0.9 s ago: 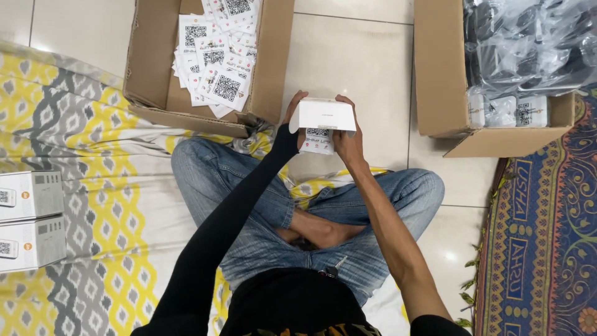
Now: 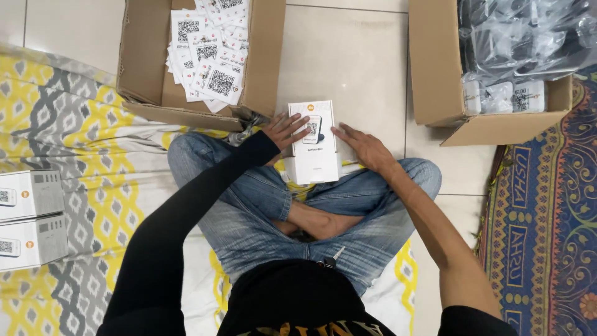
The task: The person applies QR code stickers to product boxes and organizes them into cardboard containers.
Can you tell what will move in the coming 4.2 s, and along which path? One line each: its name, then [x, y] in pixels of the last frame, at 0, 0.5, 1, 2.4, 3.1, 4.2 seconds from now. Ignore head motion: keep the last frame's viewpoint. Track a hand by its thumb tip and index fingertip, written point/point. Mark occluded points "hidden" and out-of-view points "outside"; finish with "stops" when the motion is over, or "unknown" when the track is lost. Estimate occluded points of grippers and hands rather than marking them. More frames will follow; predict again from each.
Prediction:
white product box: [312, 140] [318, 138] [317, 121] hidden hidden hidden
white product box: [32, 244] [32, 244] [32, 244] [45, 241] [154, 253] [332, 132]
left hand: [282, 158]/[309, 131] [301, 161]/[292, 139] [296, 144]/[293, 135] [44, 232]/[10, 244] [139, 265]/[111, 255] [324, 173]/[325, 137]
right hand: [352, 151]/[334, 126] [330, 162]/[341, 138] [328, 158]/[334, 151] [188, 236]/[182, 223] [185, 246]/[173, 209] [345, 138]/[347, 127]

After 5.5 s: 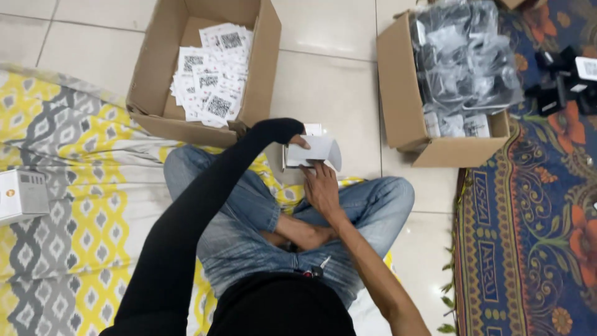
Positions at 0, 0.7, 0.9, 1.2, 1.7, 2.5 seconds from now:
white product box: [307, 152] [300, 145] stops
left hand: [308, 149]/[298, 142] [296, 173]/[301, 157] [299, 164]/[302, 157] [292, 167]/[297, 150] [296, 157]/[304, 142] [298, 157]/[305, 148]

